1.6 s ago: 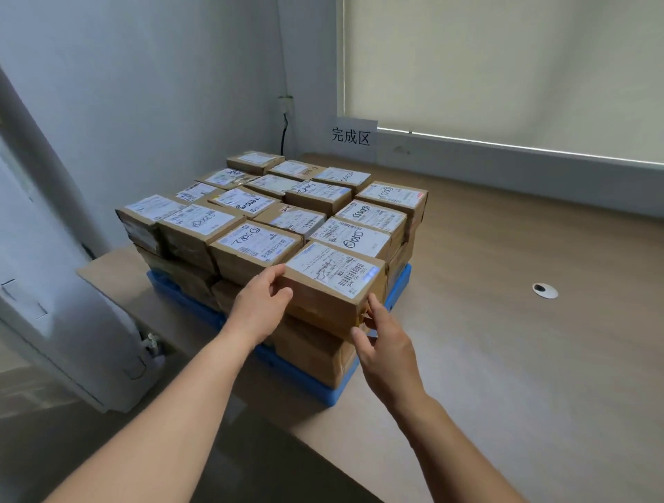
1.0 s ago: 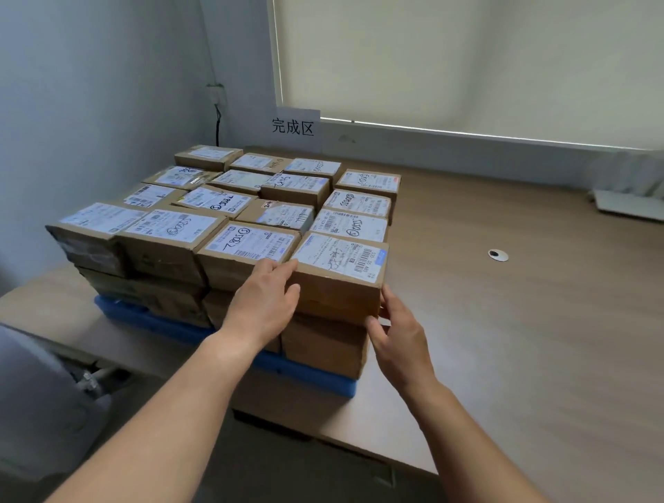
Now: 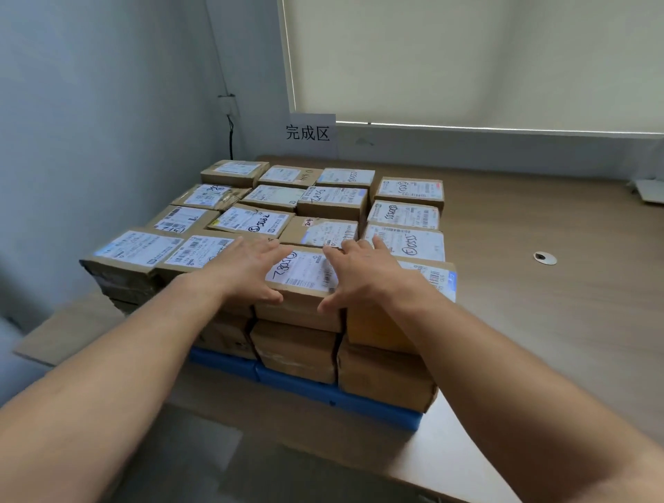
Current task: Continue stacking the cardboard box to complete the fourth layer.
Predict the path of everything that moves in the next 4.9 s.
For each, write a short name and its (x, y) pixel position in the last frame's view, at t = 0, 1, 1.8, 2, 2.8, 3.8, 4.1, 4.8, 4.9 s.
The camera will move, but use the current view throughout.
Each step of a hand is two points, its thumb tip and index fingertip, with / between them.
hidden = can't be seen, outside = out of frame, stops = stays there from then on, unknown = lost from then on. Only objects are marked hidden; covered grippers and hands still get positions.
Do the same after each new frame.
left hand: (286, 295)/(295, 239) (300, 235)/(310, 208) (302, 234)/(310, 222) (306, 217)/(313, 200) (303, 196)/(315, 180) (325, 179)/(334, 159) (323, 174)/(335, 166) (328, 173)/(328, 171) (327, 173)/(326, 173)
right hand: (315, 308)/(322, 246) (334, 251)/(345, 212) (326, 253)/(338, 220) (336, 222)/(346, 197) (339, 218)/(348, 187) (352, 199)/(355, 160) (352, 198)/(354, 163) (371, 174)/(384, 179) (371, 174)/(385, 179)

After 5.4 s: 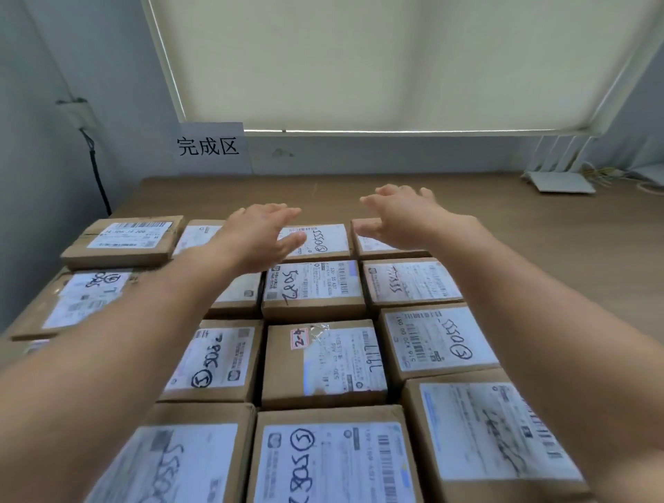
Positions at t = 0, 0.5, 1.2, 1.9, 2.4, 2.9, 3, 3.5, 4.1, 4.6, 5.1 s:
left hand: (306, 230)/(300, 201) outside/(402, 422) outside/(374, 433) outside outside outside outside outside outside outside outside
right hand: (352, 222)/(359, 196) (511, 442)/(478, 325) outside/(489, 433) outside outside outside outside outside outside outside outside

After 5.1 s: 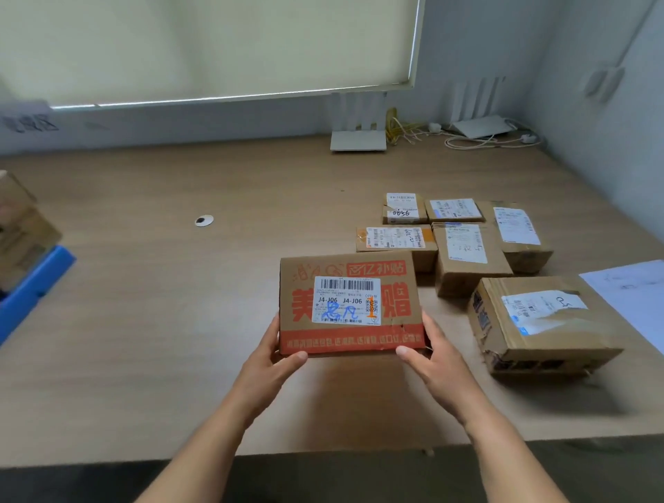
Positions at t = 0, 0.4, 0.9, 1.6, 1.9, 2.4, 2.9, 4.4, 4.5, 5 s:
cardboard box with red print: (350, 305) (286, 279) (110, 274) outside outside outside outside outside outside outside
left hand: (306, 350)/(289, 304) (225, 345)/(197, 298) outside outside outside outside outside outside outside outside
right hand: (394, 344)/(407, 301) (327, 321)/(341, 271) (115, 323)/(134, 282) outside outside outside outside outside outside outside

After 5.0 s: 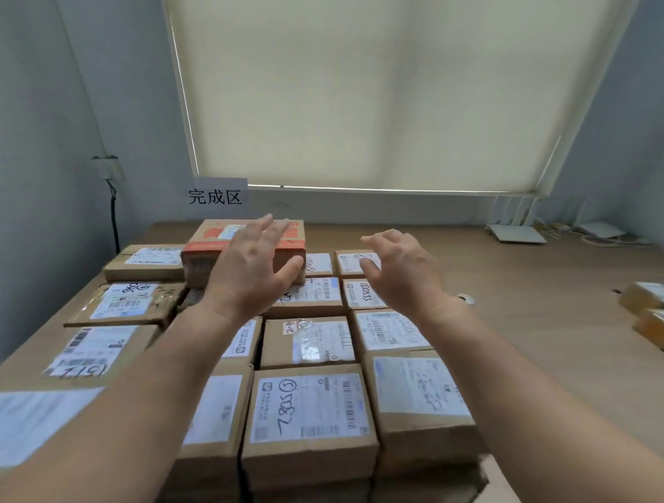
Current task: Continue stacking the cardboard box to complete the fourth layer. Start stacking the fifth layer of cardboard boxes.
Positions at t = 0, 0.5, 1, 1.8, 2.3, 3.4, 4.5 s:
narrow box with orange tape: (652, 326) (652, 326) (652, 326) (652, 326) (652, 326) (660, 337) outside
left hand: (301, 252)/(284, 213) (594, 365)/(537, 320) outside outside outside outside/(662, 323) outside
right hand: (364, 249)/(360, 226) (577, 363)/(576, 338) outside outside outside outside outside

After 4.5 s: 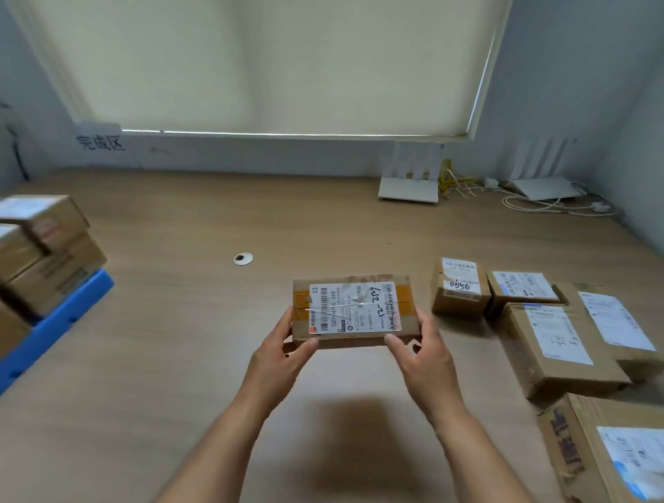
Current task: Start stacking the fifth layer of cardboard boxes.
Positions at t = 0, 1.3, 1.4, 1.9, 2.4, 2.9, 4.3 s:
narrow box with orange tape: (354, 309) outside outside outside outside outside outside
left hand: (315, 338)/(305, 298) outside outside outside outside outside outside
right hand: (387, 332)/(410, 302) outside outside outside outside outside/(0, 172) outside

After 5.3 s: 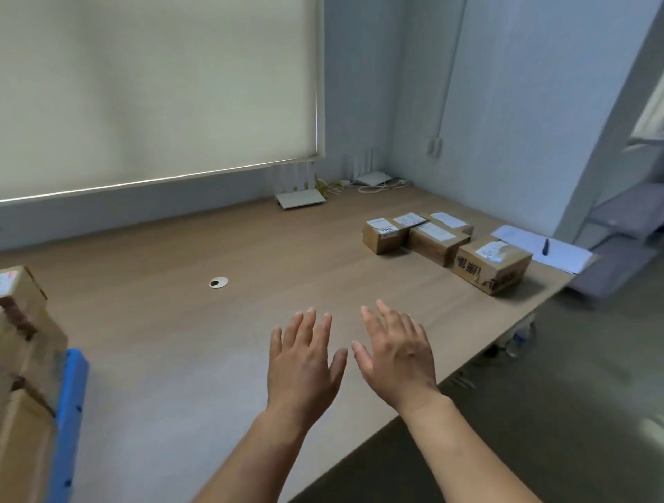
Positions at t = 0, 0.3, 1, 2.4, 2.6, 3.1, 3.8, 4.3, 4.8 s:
square box with torn label: (493, 263) (493, 263) (493, 263) (508, 259) (507, 250) (482, 238) (402, 281) (257, 401) outside
left hand: (345, 339)/(327, 300) (422, 333)/(402, 291) (497, 274)/(480, 250) (518, 273)/(491, 257) (521, 267)/(492, 248) (506, 263)/(474, 240) (454, 322)/(410, 310) outside unknown
right hand: (356, 354)/(369, 317) (432, 346)/(449, 310) (510, 291)/(520, 270) (534, 264)/(527, 250) (535, 262)/(527, 240) (515, 251)/(501, 218) (451, 293)/(426, 258) (368, 387)/(313, 329) outside

